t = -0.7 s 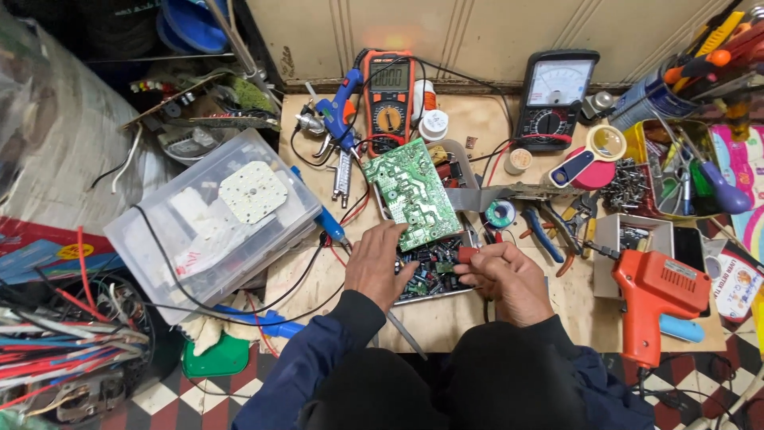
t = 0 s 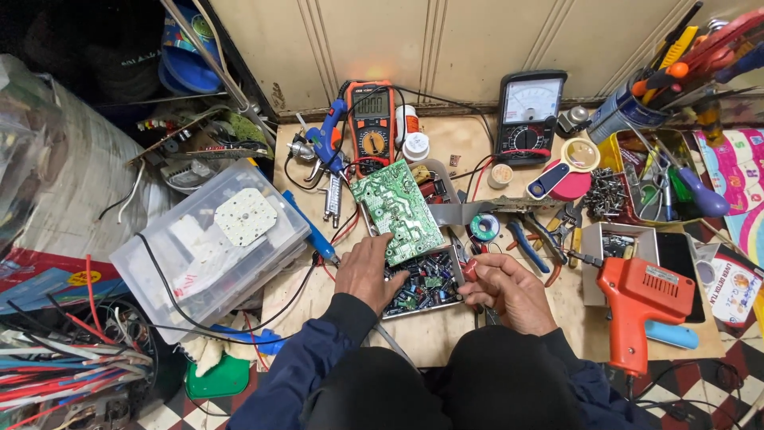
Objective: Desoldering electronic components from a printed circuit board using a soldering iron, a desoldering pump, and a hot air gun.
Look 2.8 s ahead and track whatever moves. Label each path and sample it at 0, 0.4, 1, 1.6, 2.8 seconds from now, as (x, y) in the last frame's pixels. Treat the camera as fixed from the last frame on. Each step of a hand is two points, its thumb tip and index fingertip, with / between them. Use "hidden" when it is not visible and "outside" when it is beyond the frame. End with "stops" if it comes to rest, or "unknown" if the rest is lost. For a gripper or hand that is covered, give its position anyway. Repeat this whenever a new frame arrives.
green and brown printed circuit board: (398, 213) (403, 205) (405, 230) (407, 253) (398, 271)
small red capacitor: (469, 270) (472, 266) (480, 271) (489, 277) (393, 245)
left hand: (402, 270)/(389, 235) (404, 251)/(400, 232) (467, 168)/(439, 172) (375, 231)/(369, 238) (357, 249)/(363, 248)
right hand: (477, 270)/(474, 261) (480, 267)/(475, 255) (491, 272)/(486, 258) (496, 278)/(490, 267) (398, 252)/(397, 232)

